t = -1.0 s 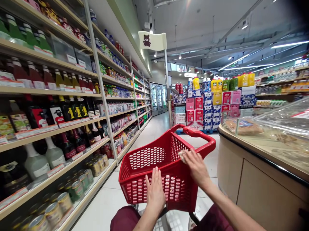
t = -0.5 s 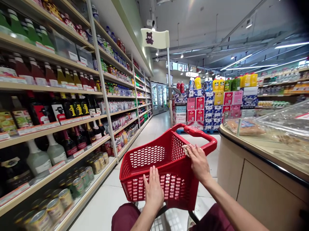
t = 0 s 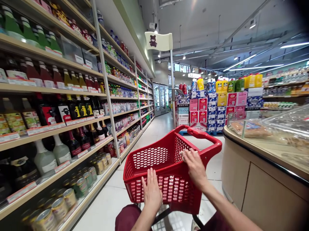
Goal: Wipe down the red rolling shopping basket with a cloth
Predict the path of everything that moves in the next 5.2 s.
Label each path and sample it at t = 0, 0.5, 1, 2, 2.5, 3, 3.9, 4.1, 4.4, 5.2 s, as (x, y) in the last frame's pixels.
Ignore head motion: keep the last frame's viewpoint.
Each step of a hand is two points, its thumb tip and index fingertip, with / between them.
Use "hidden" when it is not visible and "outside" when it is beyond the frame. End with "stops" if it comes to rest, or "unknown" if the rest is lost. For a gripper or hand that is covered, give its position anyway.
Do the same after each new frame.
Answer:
red rolling shopping basket: (169, 171) (169, 170) (168, 170) (169, 172) (169, 172) (168, 171) (168, 171) (166, 170) (167, 168) (167, 162)
small white cloth: (183, 155) (167, 163) (157, 169) (132, 189) (129, 184) (145, 171) (185, 153) (181, 157) (210, 142) (173, 159)
left hand: (156, 190)/(154, 171) (152, 191)/(152, 172) (147, 191)/(146, 173) (122, 201)/(123, 181) (116, 203)/(116, 183) (128, 196)/(129, 177) (149, 191)/(151, 172) (156, 189)/(159, 169) (157, 188)/(161, 170) (166, 191)/(165, 170)
right hand: (189, 164)/(180, 155) (175, 169)/(166, 162) (165, 175)/(157, 168) (136, 191)/(128, 188) (129, 197)/(123, 192) (146, 181)/(139, 176) (189, 162)/(179, 155) (191, 164)/(181, 157) (211, 153)/(202, 145) (177, 161)/(171, 159)

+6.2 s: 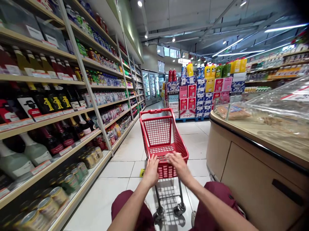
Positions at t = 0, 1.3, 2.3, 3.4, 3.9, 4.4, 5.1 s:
small white cloth: (169, 156) (172, 176) (183, 155) (171, 156) (158, 162) (166, 156) (168, 157)
left hand: (155, 174)/(160, 160) (154, 181)/(157, 163) (170, 181)/(175, 163) (158, 177)/(161, 160) (150, 178)/(151, 161) (154, 174)/(157, 159) (155, 177)/(158, 160)
right hand: (175, 163)/(169, 157) (171, 178)/(165, 175) (188, 166)/(182, 164) (174, 169)/(169, 166) (161, 172)/(156, 170) (173, 159)/(166, 154) (172, 163)/(166, 157)

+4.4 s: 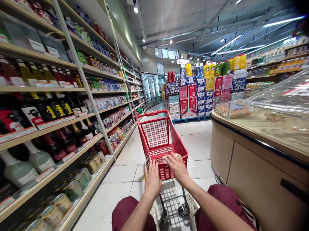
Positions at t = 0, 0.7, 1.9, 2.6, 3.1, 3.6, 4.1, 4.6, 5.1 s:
small white cloth: (167, 160) (169, 161) (165, 160) (182, 153) (168, 159) (159, 161) (174, 155) (179, 154) (168, 161)
right hand: (174, 162)/(167, 157) (174, 167)/(167, 160) (170, 166)/(163, 160) (178, 163)/(172, 156) (173, 166)/(165, 160) (166, 167)/(157, 162) (174, 165)/(167, 158) (179, 163)/(173, 155) (174, 167)/(166, 161)

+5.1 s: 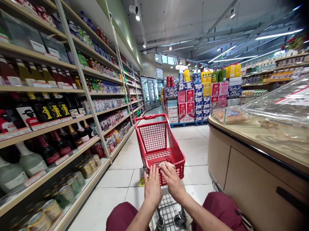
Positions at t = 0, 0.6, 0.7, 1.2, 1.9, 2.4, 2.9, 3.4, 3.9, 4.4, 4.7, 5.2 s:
small white cloth: (166, 166) (178, 158) (170, 162) (166, 165) (168, 161) (158, 166) (154, 168) (169, 161) (177, 158) (167, 166) (177, 159) (167, 166)
left hand: (155, 188)/(157, 168) (159, 188)/(159, 169) (159, 188)/(159, 169) (153, 186)/(154, 168) (150, 185)/(150, 168) (147, 184)/(148, 168) (146, 185)/(146, 168) (148, 182)/(148, 165) (153, 186)/(156, 168) (156, 186)/(159, 168) stops
right hand: (172, 172)/(164, 166) (177, 169)/(171, 160) (174, 171)/(167, 163) (172, 173)/(164, 166) (170, 170)/(163, 162) (163, 174)/(155, 168) (158, 176)/(150, 171) (171, 170)/(163, 163) (176, 169)/(169, 160) (173, 173)/(166, 166) (178, 169)/(172, 159) (175, 173)/(167, 166)

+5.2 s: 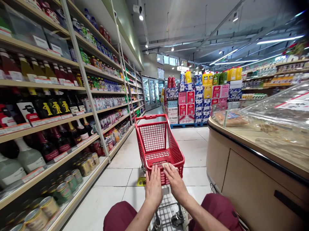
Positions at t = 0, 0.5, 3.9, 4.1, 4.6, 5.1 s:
red rolling shopping basket: (158, 150) (159, 150) (160, 140) (159, 141) (161, 143) (156, 146)
small white cloth: (167, 166) (165, 164) (192, 140) (190, 141) (185, 142) (187, 143)
left hand: (156, 187)/(158, 169) (154, 185)/(156, 168) (161, 146)/(163, 144) (162, 148)/(165, 145) (162, 150)/(164, 145) (160, 157)/(161, 147)
right hand: (174, 174)/(167, 166) (172, 172)/(165, 165) (189, 146)/(187, 139) (191, 146)/(185, 139) (192, 149)/(186, 140) (188, 150)/(182, 141)

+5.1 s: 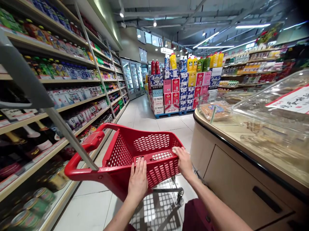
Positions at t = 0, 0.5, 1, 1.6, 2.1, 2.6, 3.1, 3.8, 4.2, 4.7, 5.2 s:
red rolling shopping basket: (140, 160) (141, 160) (140, 163) (141, 165) (138, 171) (129, 176) (133, 173) (140, 166) (142, 165) (144, 163) (145, 163)
small white cloth: (176, 151) (168, 154) (157, 157) (154, 162) (154, 159) (122, 168) (143, 163) (175, 155) (180, 161) (170, 177) (159, 163)
left hand: (145, 176)/(146, 162) (146, 177)/(147, 162) (132, 178)/(133, 163) (133, 184)/(133, 166) (115, 193)/(118, 173) (85, 206)/(83, 186) (101, 197)/(102, 176) (132, 184)/(134, 166) (149, 191)/(152, 173) (152, 195)/(154, 177) (141, 199)/(144, 180)
right hand: (177, 159)/(169, 149) (175, 164)/(167, 153) (164, 166)/(155, 157) (165, 169)/(155, 160) (156, 170)/(147, 160) (129, 178)/(115, 171) (148, 172)/(136, 163) (175, 165)/(169, 154) (185, 175)/(179, 164) (177, 179)/(167, 173) (166, 179)/(158, 173)

